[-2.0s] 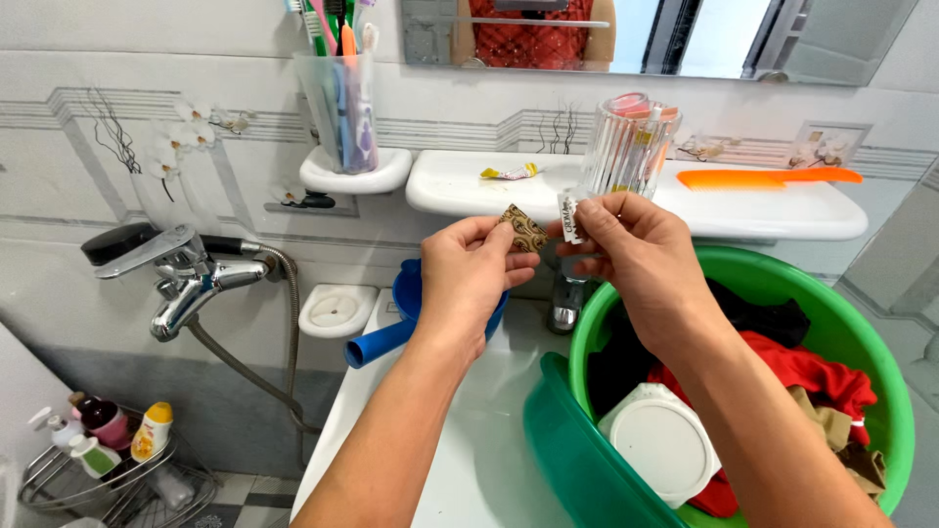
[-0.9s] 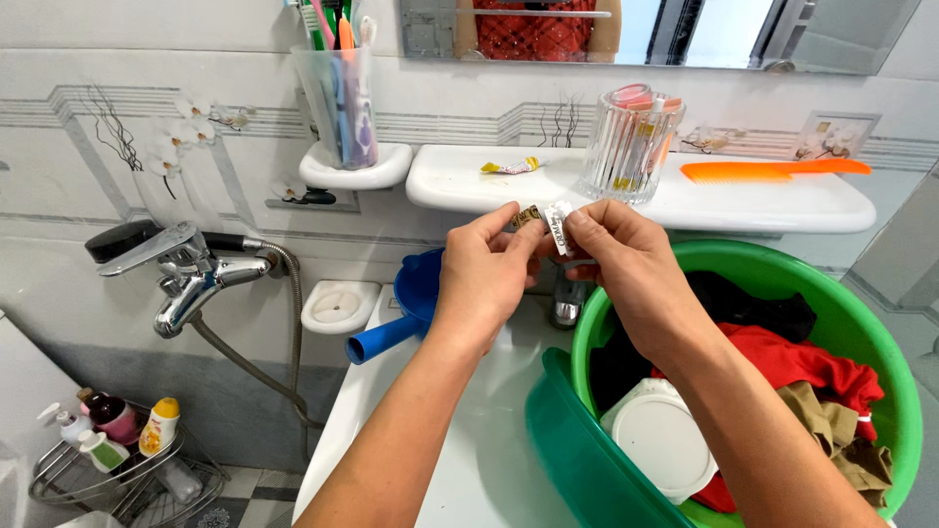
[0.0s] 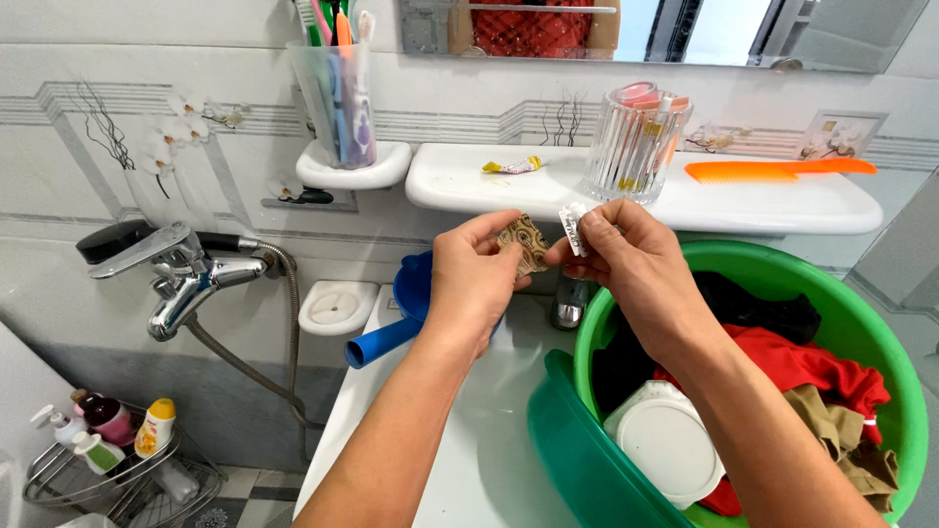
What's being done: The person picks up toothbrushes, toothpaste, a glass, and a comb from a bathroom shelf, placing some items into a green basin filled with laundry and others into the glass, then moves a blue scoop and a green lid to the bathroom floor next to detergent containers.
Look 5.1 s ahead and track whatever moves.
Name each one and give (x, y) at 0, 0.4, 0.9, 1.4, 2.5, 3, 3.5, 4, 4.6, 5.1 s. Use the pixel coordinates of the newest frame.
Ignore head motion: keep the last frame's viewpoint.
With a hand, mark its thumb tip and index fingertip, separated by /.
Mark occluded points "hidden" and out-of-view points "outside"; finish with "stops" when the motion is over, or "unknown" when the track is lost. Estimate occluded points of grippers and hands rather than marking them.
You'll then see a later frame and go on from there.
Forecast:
razor blade: (572, 229) (582, 215) (575, 218) (542, 228) (542, 259) (540, 252) (536, 244) (542, 244) (536, 255) hidden
left hand: (521, 242)/(522, 210) (530, 267)/(538, 225) (516, 245)/(508, 228) (509, 241)/(506, 231) (516, 244)/(529, 247) (517, 242)/(532, 249) (523, 244)/(536, 247) (520, 240)/(538, 243) (526, 243)/(528, 249) (523, 246)/(521, 250)
right hand: (592, 209)/(580, 235) (604, 199)/(590, 221) (593, 204)/(584, 222) (559, 225)/(550, 233) (555, 249)/(552, 257) (560, 244)/(550, 250) (553, 245)/(546, 251) (553, 246)/(555, 248) (555, 244)/(550, 247) (564, 238)/(542, 242)

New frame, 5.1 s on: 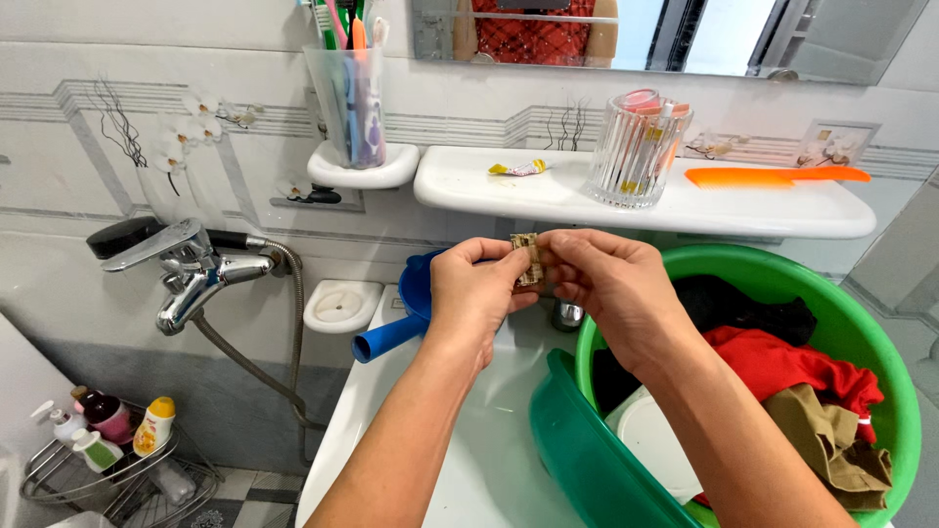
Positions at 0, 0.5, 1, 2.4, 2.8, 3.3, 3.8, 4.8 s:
gold patterned paper wrapper: (527, 260) (539, 264) (569, 242) (683, 88) (663, 99) hidden hidden hidden
small yellow and white tube: (518, 169) (518, 169) (518, 169) (518, 169) (518, 169) (518, 169) (524, 169) (589, 111)
left hand: (526, 247)/(524, 252) (535, 251)/(545, 254) (560, 240)/(558, 222) (649, 169)/(608, 150) (650, 169)/(603, 148) (637, 176)/(596, 152) (507, 181)/(504, 160) (586, 127)/(578, 89)
right hand: (566, 240)/(545, 244) (557, 247)/(552, 249) (590, 229)/(586, 228) (707, 81)/(716, 72) (674, 94)/(670, 85) (689, 95)/(679, 94) (660, 207)/(651, 193) (591, 129)/(594, 114)

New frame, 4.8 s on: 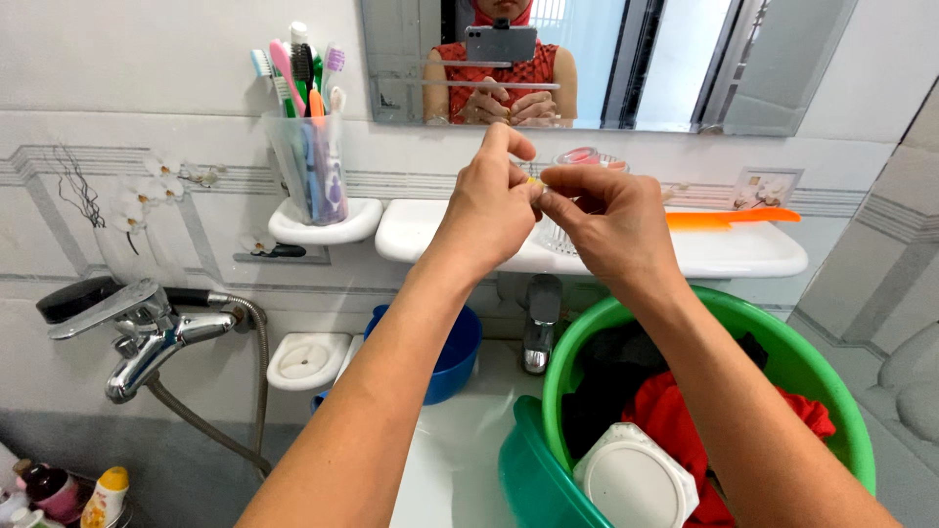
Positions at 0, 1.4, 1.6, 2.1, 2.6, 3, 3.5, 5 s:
small yellow and white tube: (534, 180) (593, 133) (581, 139) (573, 196) hidden hidden hidden hidden
ribbed clear glass: (577, 198) (579, 209) (576, 209) (573, 207) (535, 193) (528, 188) (527, 183) (526, 194)
orange comb: (719, 219) (719, 219) (719, 219) (719, 219) (719, 219) (719, 219) (711, 219) (630, 249)
left hand: (536, 189)/(527, 156) (592, 219)/(558, 191) (595, 225)/(555, 189) (594, 225)/(558, 196) (551, 213)/(518, 186) (542, 206)/(497, 173) (550, 199)/(508, 171) (527, 226)/(480, 177)
right hand: (539, 193)/(542, 178) (596, 121)/(612, 112) (583, 127)/(593, 117) (588, 137)/(586, 135) (617, 174)/(614, 166) (669, 201)/(667, 187) (666, 223)/(668, 229) (626, 256)/(624, 243)

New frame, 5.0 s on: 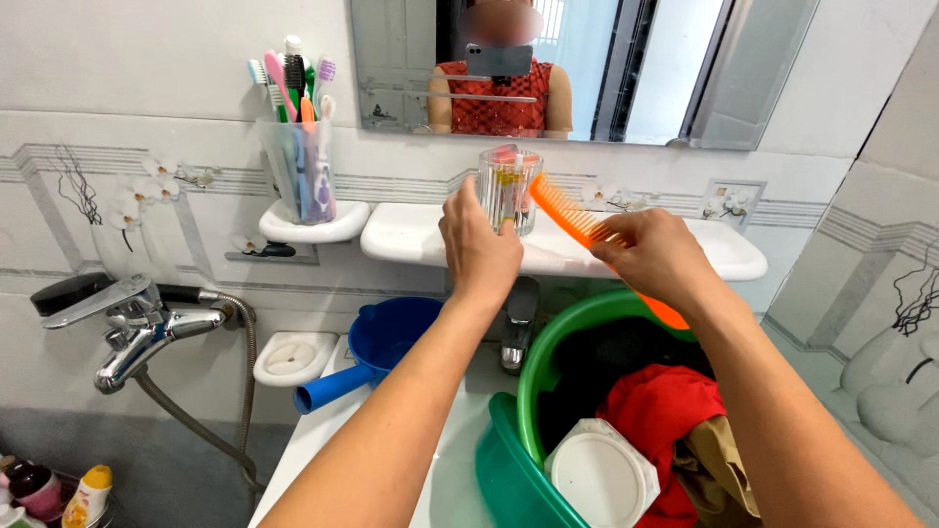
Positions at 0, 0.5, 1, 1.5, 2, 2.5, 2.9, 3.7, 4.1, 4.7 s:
ribbed clear glass: (509, 191) (513, 183) (508, 192) (471, 194) (466, 194) (465, 195) (458, 192) (429, 183) (429, 203) (429, 203)
orange comb: (605, 243) (621, 214) (633, 136) (616, 77) (544, 59) (495, 89) (496, 92) (462, 98) (462, 98) hidden
left hand: (510, 222)/(466, 174) (541, 217)/(468, 177) (518, 217)/(485, 193) (481, 218)/(448, 200) (477, 219)/(441, 201) (477, 221)/(443, 200) (471, 218)/(438, 198) (442, 209)/(396, 179) (400, 278)/(366, 255) (364, 382)/(332, 357)
right hand: (602, 252)/(601, 240) (629, 199)/(620, 209) (622, 158)/(626, 154) (614, 87)/(617, 86) (539, 82)/(529, 76) (496, 126)/(494, 131) (494, 136)/(500, 136) (530, 217)/(524, 221) (530, 325)/(519, 322) (563, 427)/(551, 418)

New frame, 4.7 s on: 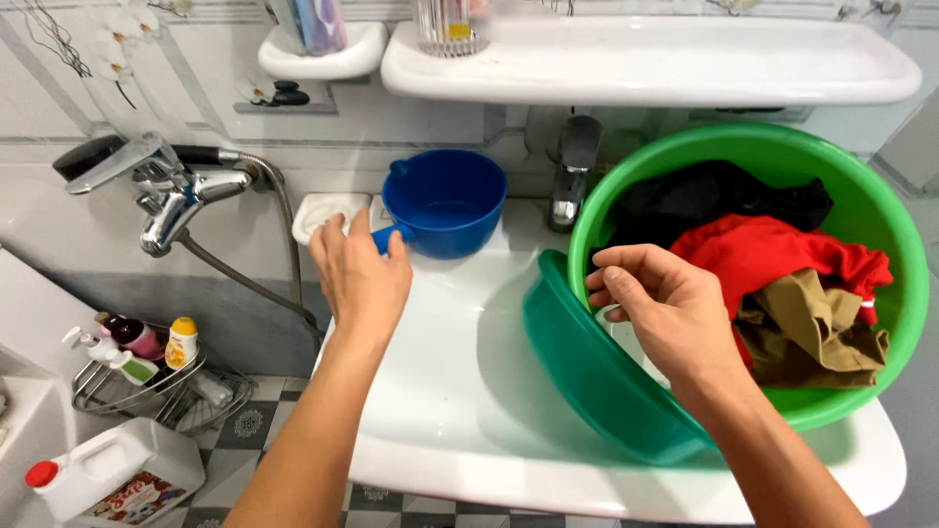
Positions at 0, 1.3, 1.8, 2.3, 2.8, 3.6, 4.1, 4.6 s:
green basin of laundry: (748, 276) (748, 276) (747, 287) (853, 280) (908, 276) (892, 303) stops
teal plastic basin: (605, 374) (697, 422) (707, 425) (676, 389) (689, 394) (674, 395) (593, 386) (546, 419)
left hand: (397, 237)/(361, 214) (611, 301)/(519, 313) (608, 310)/(536, 302) (562, 306)/(493, 295) (571, 310)/(492, 287) (562, 316)/(489, 276) (516, 329)/(472, 261) (502, 376)/(453, 227)
right hand: (610, 274)/(597, 266) (788, 415)/(790, 444) (808, 397)/(795, 392) (888, 383)/(874, 394) (918, 348)/(905, 361) (877, 360)/(875, 376) (688, 372)/(675, 358) (608, 316)/(581, 310)

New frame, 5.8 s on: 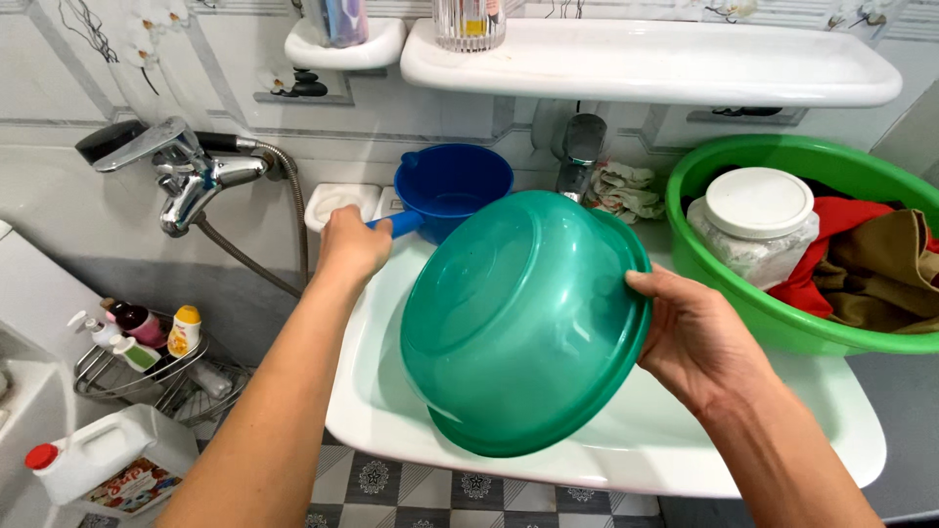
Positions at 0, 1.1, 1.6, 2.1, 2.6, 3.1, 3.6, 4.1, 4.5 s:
teal plastic basin: (524, 321) (541, 278) (483, 266) (452, 250) (434, 248) (432, 239) (430, 233) (419, 222) (415, 224)
blue water scoop: (450, 186) (355, 168) (314, 118) (430, 193) (429, 225) (426, 230) (410, 219) stops
left hand: (387, 221)/(365, 225) (247, 220)/(246, 222) (171, 204)/(177, 197) (312, 239)/(308, 228) (346, 265)/(330, 257) (367, 270)/(333, 266) (364, 262)/(369, 280) (374, 248)/(367, 261) (394, 278)/(381, 257)
right hand: (635, 272)/(606, 253) (589, 305)/(556, 253) (532, 322)/(489, 285) (494, 305)/(465, 297) (481, 298)/(453, 291) (483, 309)/(491, 272) (471, 300)/(512, 242) (483, 291)/(502, 233) (489, 273)/(518, 228)

